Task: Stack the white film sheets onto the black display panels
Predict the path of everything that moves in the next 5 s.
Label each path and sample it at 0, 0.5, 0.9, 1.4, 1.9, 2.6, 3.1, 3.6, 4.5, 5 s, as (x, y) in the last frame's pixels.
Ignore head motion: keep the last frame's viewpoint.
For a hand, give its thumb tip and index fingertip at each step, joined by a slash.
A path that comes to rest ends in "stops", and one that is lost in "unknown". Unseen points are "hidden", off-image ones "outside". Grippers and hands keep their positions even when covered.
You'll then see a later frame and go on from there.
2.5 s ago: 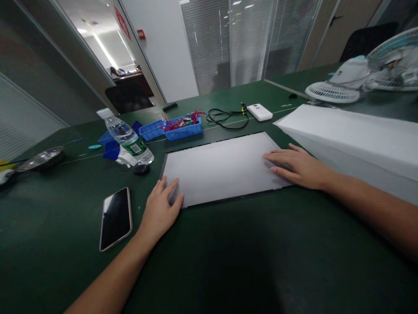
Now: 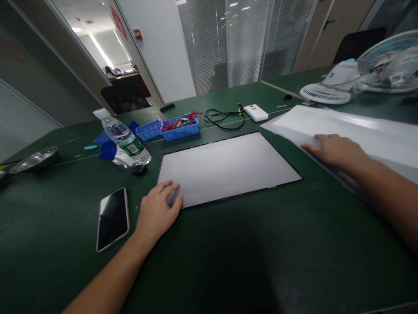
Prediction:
translucent white film sheet: (340, 142) (317, 127) (277, 149) (251, 160) (237, 163) (227, 160) (225, 158) (221, 158) (221, 161) (222, 161)
left hand: (179, 194)/(178, 186) (179, 194)/(178, 187) (179, 194)/(178, 186) (179, 194)/(178, 186) (180, 192)/(178, 184) (177, 192)/(175, 183) (179, 194)/(173, 186) (179, 194)/(172, 183) (192, 203)/(177, 186) (192, 203)/(178, 189)
right hand: (301, 142)/(317, 140) (322, 129)/(329, 125) (285, 153)/(279, 144) (276, 162)/(270, 158) (272, 169)/(262, 166) (275, 171)/(262, 158) (275, 158)/(271, 155) (275, 169)/(264, 159) (277, 186)/(262, 167) (277, 175)/(264, 162)

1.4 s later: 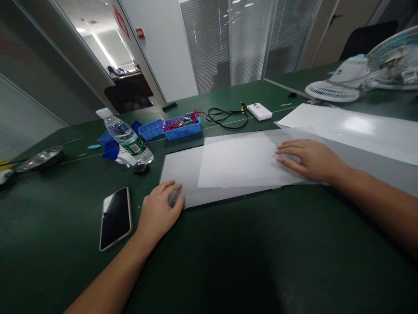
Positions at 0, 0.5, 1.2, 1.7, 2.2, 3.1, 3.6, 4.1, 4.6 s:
translucent white film sheet: (255, 160) (240, 163) (230, 161) (228, 159) (223, 158) (224, 161) stops
left hand: (180, 194)/(180, 187) (182, 192)/(179, 184) (178, 193)/(177, 183) (180, 195)/(174, 186) (181, 195)/(174, 183) (194, 204)/(179, 186) (194, 204)/(179, 190) (195, 203)/(173, 182) (191, 201)/(169, 183)
right hand: (280, 162)/(274, 158) (276, 170)/(266, 166) (279, 171)/(265, 158) (279, 158)/(275, 155) (279, 169)/(267, 159) (281, 187)/(266, 168) (281, 176)/(268, 163) (279, 168)/(269, 155) (279, 164)/(271, 158)

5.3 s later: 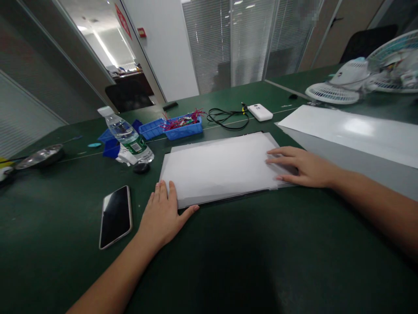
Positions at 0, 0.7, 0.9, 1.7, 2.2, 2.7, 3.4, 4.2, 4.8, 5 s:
glossy white film sheet: (354, 130) (354, 130) (354, 130) (354, 130) (354, 130) (354, 130) (354, 130) (353, 136) (348, 142) (346, 143)
right hand: (279, 177)/(266, 163) (282, 188)/(263, 166) stops

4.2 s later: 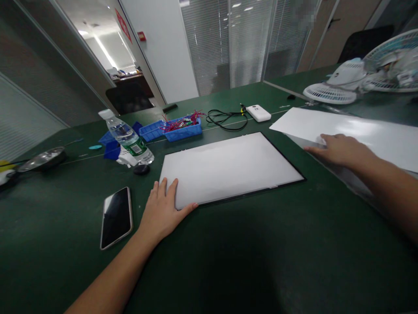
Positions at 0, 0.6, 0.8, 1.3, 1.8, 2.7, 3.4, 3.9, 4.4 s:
glossy white film sheet: (349, 135) (344, 142) (342, 143) (332, 128) (254, 165) (248, 163) (230, 167) (225, 167) (223, 169)
right hand: (302, 145)/(320, 141) (297, 146)/(313, 143) (298, 145)/(312, 140) (323, 130)/(335, 134) (265, 182)/(254, 164) (263, 189)/(250, 185) (277, 156)/(277, 154) (271, 164)/(267, 158) (270, 166)/(264, 162)

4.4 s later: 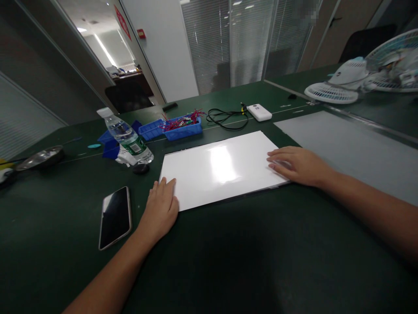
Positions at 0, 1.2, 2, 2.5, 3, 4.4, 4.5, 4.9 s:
translucent grayish film sheet: (354, 151) (354, 151) (354, 151) (354, 151) (354, 151) (353, 148) (349, 145) (293, 141)
left hand: (175, 195)/(174, 182) (194, 206)/(180, 181) (191, 203)/(177, 179) (191, 202)/(177, 179) (193, 206)/(178, 179) stops
right hand: (272, 166)/(265, 162) (269, 191)/(253, 173) (271, 187)/(254, 169) (268, 191)/(250, 167) (265, 192)/(250, 165) (304, 149)/(303, 144) (307, 144)/(306, 137) (286, 156)/(275, 142)

